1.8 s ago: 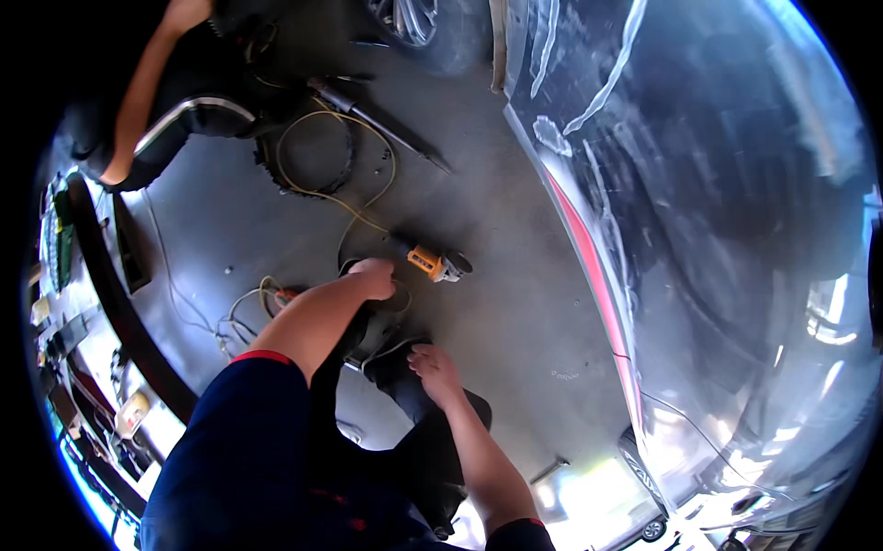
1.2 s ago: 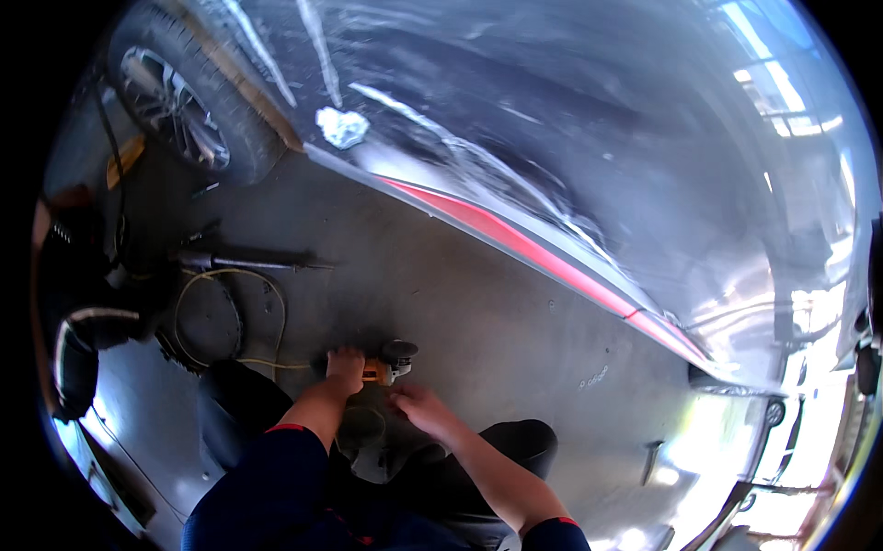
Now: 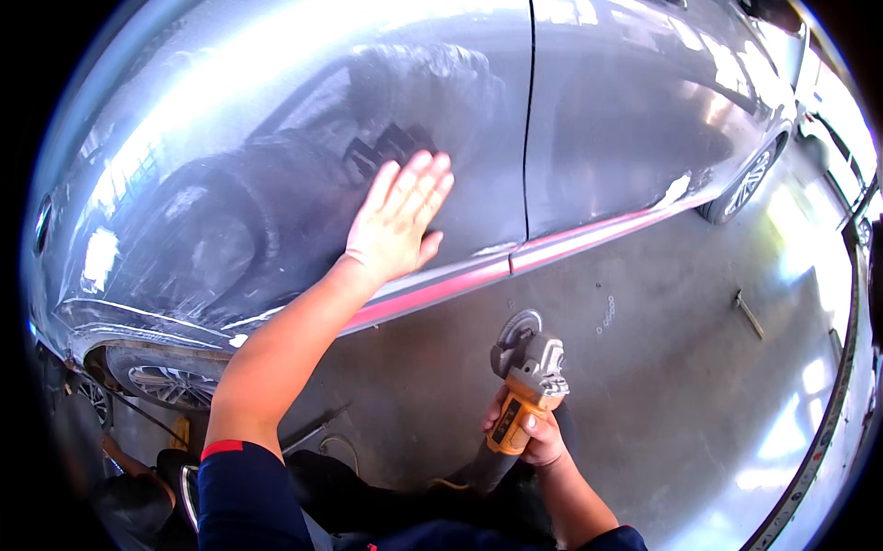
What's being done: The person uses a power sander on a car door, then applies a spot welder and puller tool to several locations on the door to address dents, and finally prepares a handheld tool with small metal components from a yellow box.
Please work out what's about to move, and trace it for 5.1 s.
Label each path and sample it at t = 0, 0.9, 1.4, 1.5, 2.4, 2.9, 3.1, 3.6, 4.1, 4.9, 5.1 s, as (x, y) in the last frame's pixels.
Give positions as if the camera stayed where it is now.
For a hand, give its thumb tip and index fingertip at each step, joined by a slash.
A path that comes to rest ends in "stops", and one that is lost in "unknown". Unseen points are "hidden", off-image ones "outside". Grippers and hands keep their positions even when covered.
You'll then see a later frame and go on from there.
orange angle grinder: (519, 406) (478, 356) (469, 348) (466, 337) (465, 329) (465, 329) (462, 331) (466, 400) (454, 416) (453, 413) (443, 418)
left hand: (440, 236)/(447, 175) (485, 444)/(479, 426) (488, 434)/(475, 411) (487, 420)/(470, 384) (485, 414)/(470, 378) (481, 415)/(467, 377) (476, 417)/(456, 375) (473, 461)/(466, 419) (398, 463)/(397, 441) (416, 451)/(416, 444) (409, 437)/(412, 426)
right hand: (533, 418)/(501, 391) (456, 383)/(455, 360) (446, 364)/(447, 353) (444, 359)/(445, 350) (444, 345)/(445, 337) (443, 342)/(445, 335) (446, 344)/(443, 337) (491, 368)/(474, 382) (446, 404)/(450, 403) (444, 423)/(458, 402) (452, 431)/(458, 414)

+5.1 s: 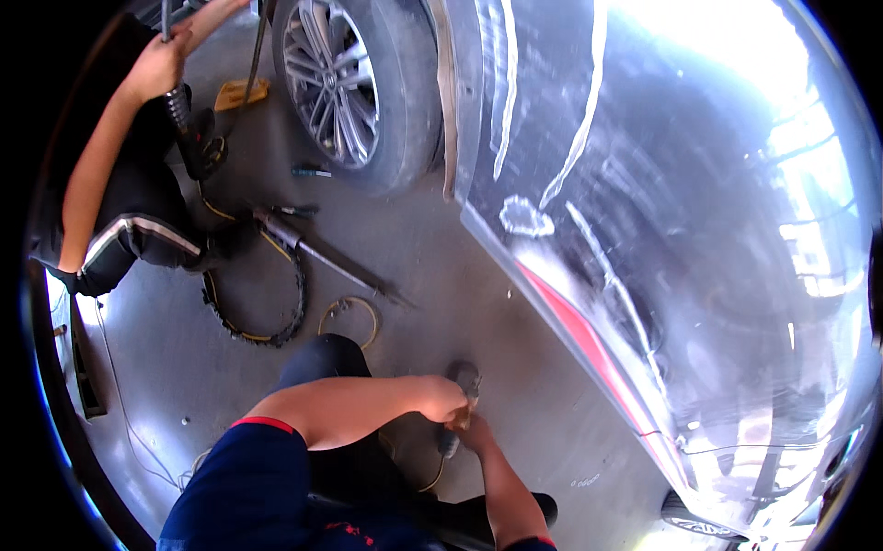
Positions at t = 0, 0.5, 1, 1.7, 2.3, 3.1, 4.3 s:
right hand: (450, 424)/(464, 413) (547, 459)/(549, 451) (532, 458)/(535, 448) (558, 471)/(558, 462) (554, 470)/(556, 459) (633, 469)/(637, 446) (559, 429)/(560, 417)

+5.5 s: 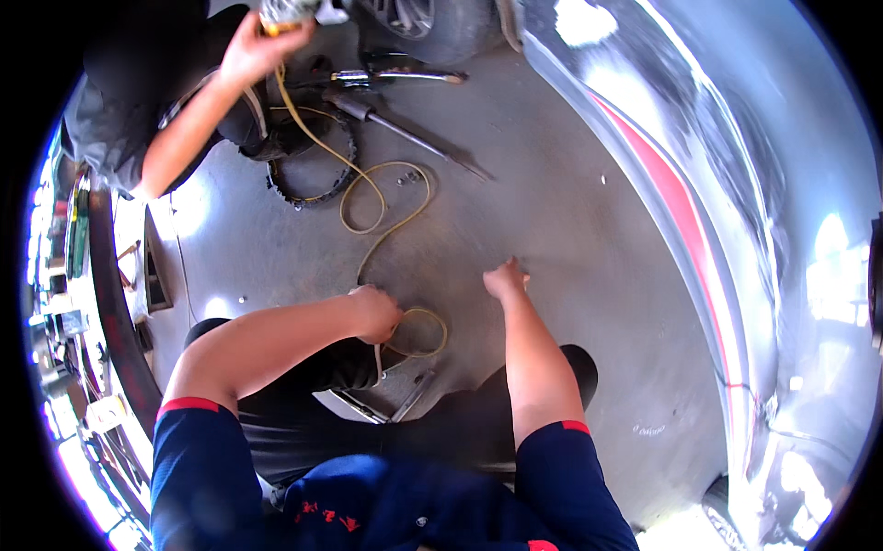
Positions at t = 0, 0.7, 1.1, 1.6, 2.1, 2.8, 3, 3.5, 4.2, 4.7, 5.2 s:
spot welder puller gun with chrome shaft: (356, 76) (356, 76) (356, 33) (362, 36) (383, 3) (418, 142) (426, 157) (554, 337) (553, 376) (567, 362) (551, 377)
left hand: (383, 333)/(386, 320) (376, 130)/(377, 124) (368, 89)/(371, 67) (366, 94)/(376, 79) (377, 107)/(388, 91) (442, 200)/(451, 181) (452, 214)/(458, 196) (557, 365)/(561, 351) (448, 195)/(455, 187) (326, 166)/(328, 165) (287, 113)/(291, 109)
right hand: (491, 275)/(519, 261) (485, 302)/(503, 269) (489, 308)/(502, 275) (488, 308)/(501, 276) (495, 308)/(499, 277) (490, 303)/(497, 267) (485, 299)/(495, 265) (523, 308)/(515, 281) (565, 364)/(555, 358) (576, 349)/(574, 337) (562, 362)/(551, 359)

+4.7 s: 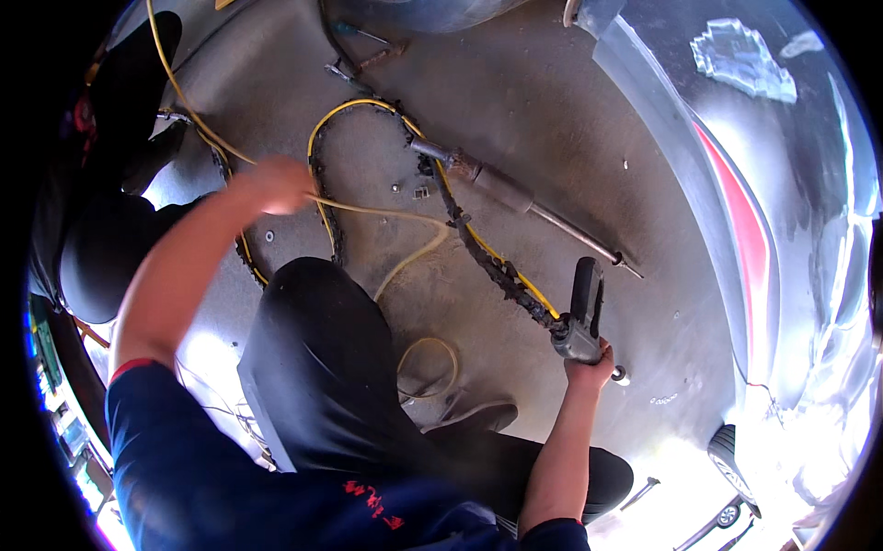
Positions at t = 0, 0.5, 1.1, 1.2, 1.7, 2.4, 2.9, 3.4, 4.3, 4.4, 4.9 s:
spot welder puller gun with chrome shaft: (593, 355) (573, 368) (545, 379) (546, 382) (566, 369) (558, 385) (557, 385) (552, 375) (559, 439) (544, 444) (404, 536)
metal ground clamp on black cable: (385, 55) (385, 55) (371, 86) (372, 79) (642, 205) (602, 260) (682, 269) stops
left hand: (292, 192)/(294, 188) (226, 129)/(230, 122) (367, 92)/(364, 79) (363, 93)/(362, 83) (506, 179)/(493, 165) (528, 218)/(515, 203) (525, 259)/(509, 243) (474, 287)/(467, 300) (492, 328)/(490, 344) (493, 333)/(492, 348) (464, 380)/(479, 395)
right hand: (603, 345)/(599, 333) (587, 354)/(578, 356) (562, 367)/(553, 372) (560, 367)/(551, 372) (574, 344)/(565, 352) (561, 356)/(550, 357) (564, 360)/(554, 363) (571, 360)/(548, 354) (621, 502)/(634, 450) (605, 506)/(615, 457) (407, 533)/(367, 506)

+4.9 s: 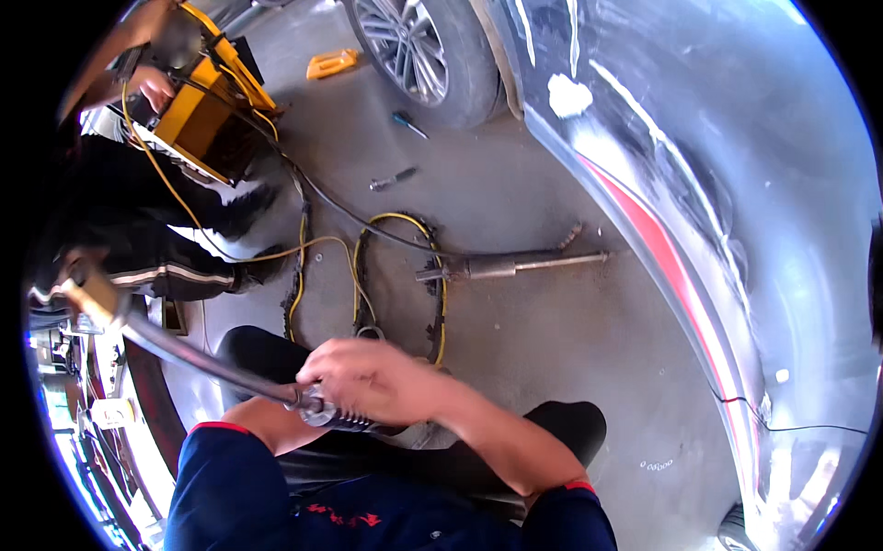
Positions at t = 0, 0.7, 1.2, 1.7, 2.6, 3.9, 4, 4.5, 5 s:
spot welder puller gun with chrome shaft: (331, 412) (293, 462) (294, 463) (321, 427) (385, 365) (389, 368) (391, 369) (432, 369) (429, 330)
metal ground clamp on black cable: (571, 237) (571, 237) (571, 224) (603, 271) (766, 416) (663, 377) (673, 369) (733, 398) (734, 397)
steel slide hammer with hook tip: (515, 266) (519, 267) (535, 293) stops
left hand: (435, 374)/(447, 394) (422, 427)/(429, 429) (416, 441)/(418, 438) (424, 419)/(419, 432) (449, 394)/(438, 414) (441, 397)/(429, 412) (440, 392)/(429, 410) (441, 389)/(434, 411) (437, 374)/(435, 394)
right hand: (333, 366)/(318, 349) (508, 253)/(522, 248) (552, 249)/(581, 239) (566, 285)/(573, 288) (735, 405)/(739, 417) (634, 365)/(636, 371) (640, 362)/(644, 366) (714, 402)/(718, 397) (721, 399)/(727, 390)

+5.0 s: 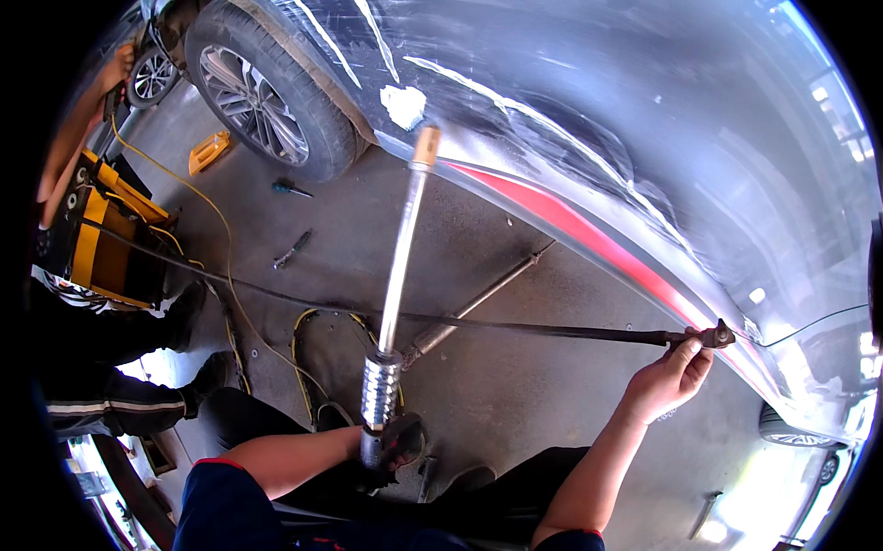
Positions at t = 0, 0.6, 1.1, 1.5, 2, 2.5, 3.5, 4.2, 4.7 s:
spot welder puller gun with chrome shaft: (381, 390) (360, 355) (322, 343) (315, 347) (316, 347) (349, 348) (357, 418) (505, 469) (521, 494)
metal ground clamp on black cable: (712, 337) (743, 346) (742, 323) (744, 316) stops
left hand: (407, 428)/(414, 446) (393, 404)/(402, 430) (361, 382)/(372, 410) (342, 387)/(354, 404) (329, 386)/(354, 406) (355, 389)/(372, 410) (359, 401)/(382, 405) (444, 426)/(444, 421) (432, 439)/(433, 437)
right hand: (699, 342)/(701, 330) (727, 350)/(731, 338) (725, 331)/(732, 329) (725, 321)/(731, 322) (724, 322)/(732, 323) (721, 352)/(741, 354) (350, 353)/(329, 364) (519, 480)/(549, 440) (624, 499)/(631, 483)

